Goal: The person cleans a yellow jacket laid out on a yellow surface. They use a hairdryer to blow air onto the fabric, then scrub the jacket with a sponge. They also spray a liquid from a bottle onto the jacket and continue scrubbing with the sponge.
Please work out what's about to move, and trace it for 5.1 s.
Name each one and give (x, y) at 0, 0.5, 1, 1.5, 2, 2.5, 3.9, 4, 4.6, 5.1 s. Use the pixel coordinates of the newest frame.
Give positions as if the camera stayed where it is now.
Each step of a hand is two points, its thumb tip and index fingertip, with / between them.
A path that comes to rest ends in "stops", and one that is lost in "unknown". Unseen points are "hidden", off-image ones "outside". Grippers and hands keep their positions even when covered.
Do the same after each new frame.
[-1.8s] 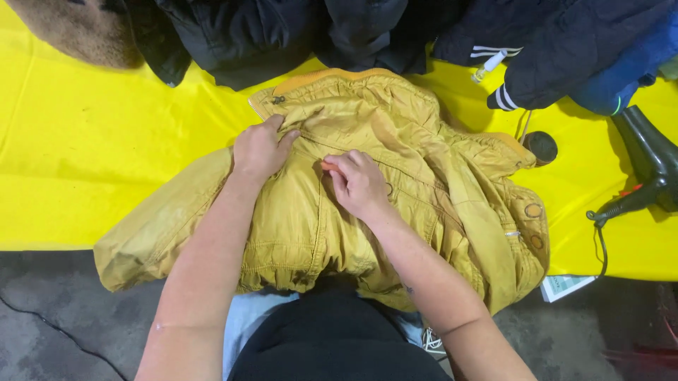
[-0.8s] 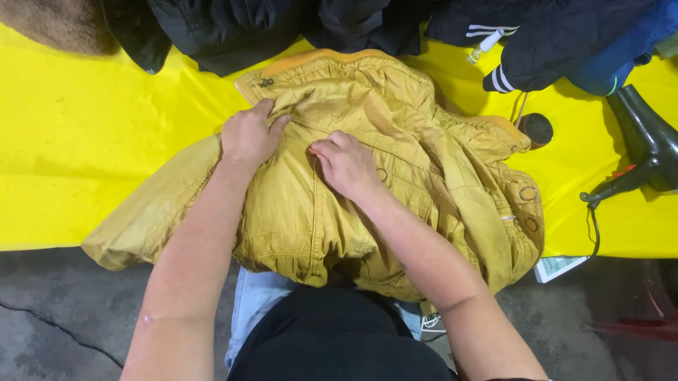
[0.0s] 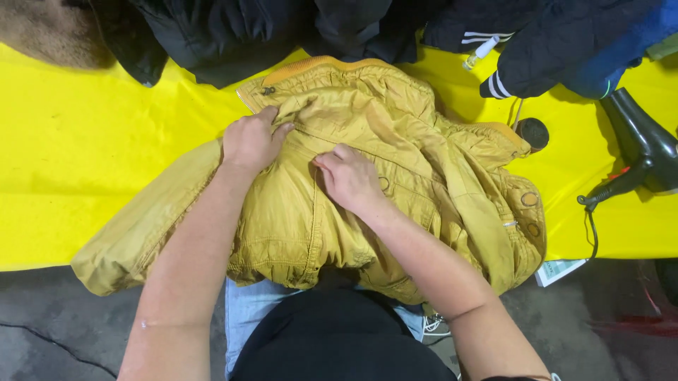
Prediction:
orange sponge: (316, 163) (339, 166) (342, 171) (334, 158) (360, 138) (370, 153) (380, 161) (382, 155) (370, 168) (366, 167)
left hand: (288, 127)/(276, 115) (289, 127)/(276, 117) (286, 127)/(269, 116) (283, 126)/(268, 117) (282, 126)/(269, 116) (282, 124)/(269, 116) (358, 201)/(352, 140) (359, 202)/(352, 140) (353, 200)/(353, 141) (359, 203)/(354, 141)
right hand: (320, 166)/(318, 163) (338, 172)/(336, 169) (343, 175)/(342, 177) (331, 164)/(335, 164) (346, 149)/(347, 141) (360, 164)/(360, 155) (371, 172)/(377, 168) (371, 165)/(376, 162) (360, 181)/(365, 174) (359, 175)/(366, 172)

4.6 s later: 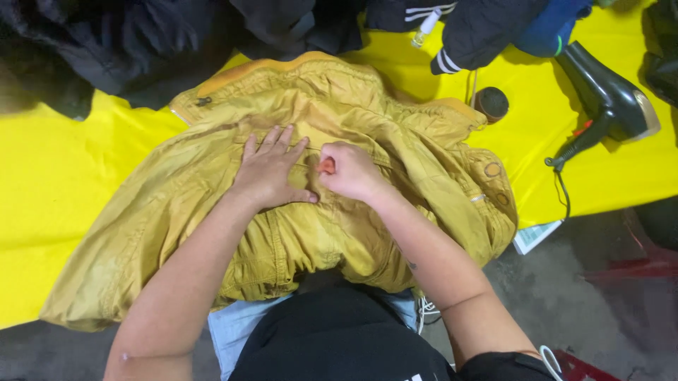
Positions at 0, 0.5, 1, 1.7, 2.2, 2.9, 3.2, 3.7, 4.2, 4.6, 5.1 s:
orange sponge: (326, 166) (325, 165) (357, 144) (338, 158) (346, 151) (451, 128) (391, 64) stops
small clear spray bottle with white top: (426, 28) (426, 28) (426, 28) (426, 28) (426, 28) (426, 28) (426, 28) (428, 26) (408, 57) (388, 108) (321, 131)
left hand: (316, 202)/(306, 141) (321, 204)/(307, 141) (323, 199)/(310, 142) (336, 191)/(325, 142) (337, 191)/(325, 142) (334, 189)/(322, 143) (332, 189)/(321, 143) (332, 184)/(323, 138) (334, 185)/(324, 140) (332, 187)/(324, 142) (218, 122)/(200, 106)
right hand: (322, 180)/(326, 172) (321, 174)/(328, 169) (356, 129)/(361, 128) (333, 159)/(332, 152) (337, 157)/(339, 148) (443, 127)/(452, 113) (408, 83)/(423, 61) (423, 31)/(435, 26) (414, 57)/(408, 31) (389, 111)/(383, 74) (319, 142)/(305, 112)

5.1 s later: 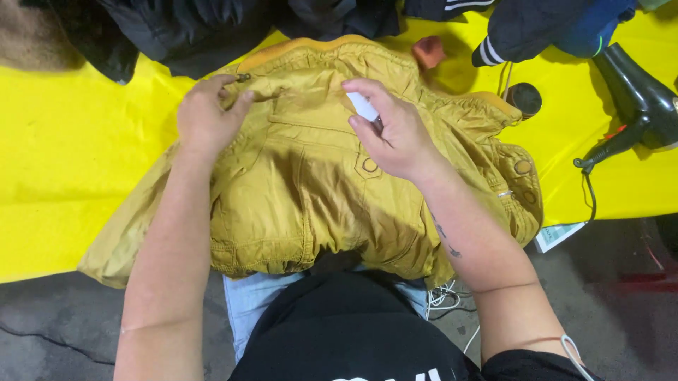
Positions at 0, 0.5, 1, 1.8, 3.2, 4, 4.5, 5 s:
orange sponge: (428, 52) (428, 52) (428, 52) (428, 52) (428, 52) (428, 52) (425, 53) (274, 124)
small clear spray bottle with white top: (364, 108) (313, 110) (297, 111) (389, 127) (477, 28) stops
left hand: (253, 97)/(237, 80) (251, 101)/(244, 102) (251, 101)/(244, 101) (250, 101)/(241, 101) (247, 105)/(234, 104) (246, 102)/(235, 101) (264, 98)/(247, 102) (267, 103)/(256, 107)
right hand: (357, 121)/(348, 89) (311, 115)/(294, 90) (295, 116)/(278, 92) (380, 134)/(374, 107) (468, 30)/(475, 24) (444, 86)/(452, 65) (416, 67)/(426, 42) (278, 130)/(272, 129)

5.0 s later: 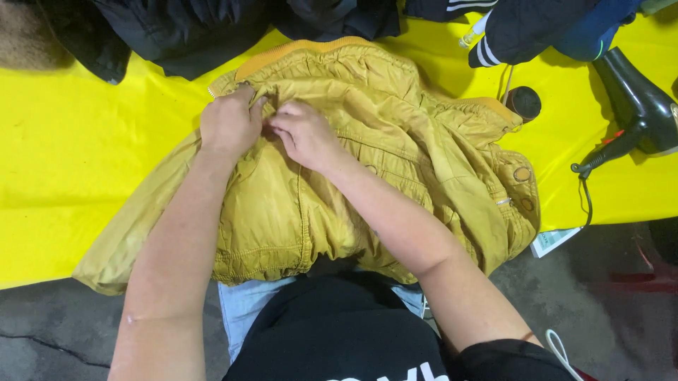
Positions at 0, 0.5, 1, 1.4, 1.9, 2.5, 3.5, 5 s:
orange sponge: (271, 125) (274, 124) (308, 135) (290, 133) (268, 143) (266, 147) (303, 159) (281, 125)
right hand: (275, 131)/(269, 130) (284, 129)/(278, 132) (313, 132)/(309, 133) (301, 135)/(293, 138) (278, 149)/(270, 154) (274, 150)/(266, 151) (306, 162)/(301, 167) (288, 132)/(282, 126)

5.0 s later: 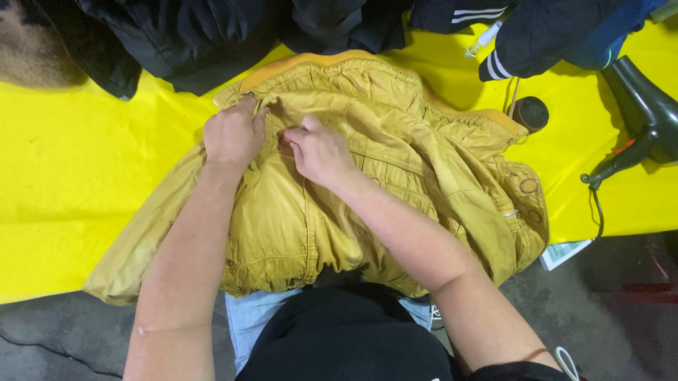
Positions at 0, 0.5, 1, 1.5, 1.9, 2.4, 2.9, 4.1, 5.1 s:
orange sponge: (285, 139) (294, 144) (308, 152) (298, 147) (331, 146) (337, 121) (332, 149) (323, 140) (322, 148)
left hand: (266, 113)/(254, 114) (266, 113)/(254, 114) (266, 113)/(257, 115) (265, 113)/(255, 114) (263, 111)/(255, 107) (317, 130)/(289, 85) (314, 129)/(287, 112) (312, 126)/(286, 107) (297, 124)/(274, 111)
right hand: (292, 146)/(286, 140) (299, 146)/(295, 137) (311, 160)/(307, 156) (303, 150)/(302, 143) (340, 147)/(336, 141) (344, 125)/(340, 116) (336, 154)/(335, 152) (330, 144)/(324, 140) (320, 151)/(326, 150)

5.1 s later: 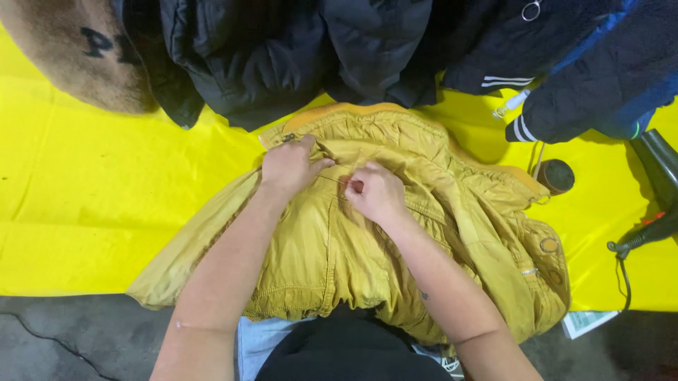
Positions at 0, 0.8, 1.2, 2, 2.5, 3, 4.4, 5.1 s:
orange sponge: (351, 184) (349, 185) (349, 182) (345, 179) (343, 176) (316, 184) (325, 195) (339, 196)
left hand: (331, 161)/(312, 147) (330, 160)/(311, 142) (329, 157)/(311, 140) (322, 151)/(300, 134) (310, 164)/(297, 158) stops
right hand: (348, 187)/(354, 187) (349, 191)/(353, 188) (349, 185)/(351, 179) (353, 180)/(354, 177) (343, 187)/(345, 179) (309, 189)/(311, 184) (326, 196)/(328, 194) (345, 202)/(343, 199)

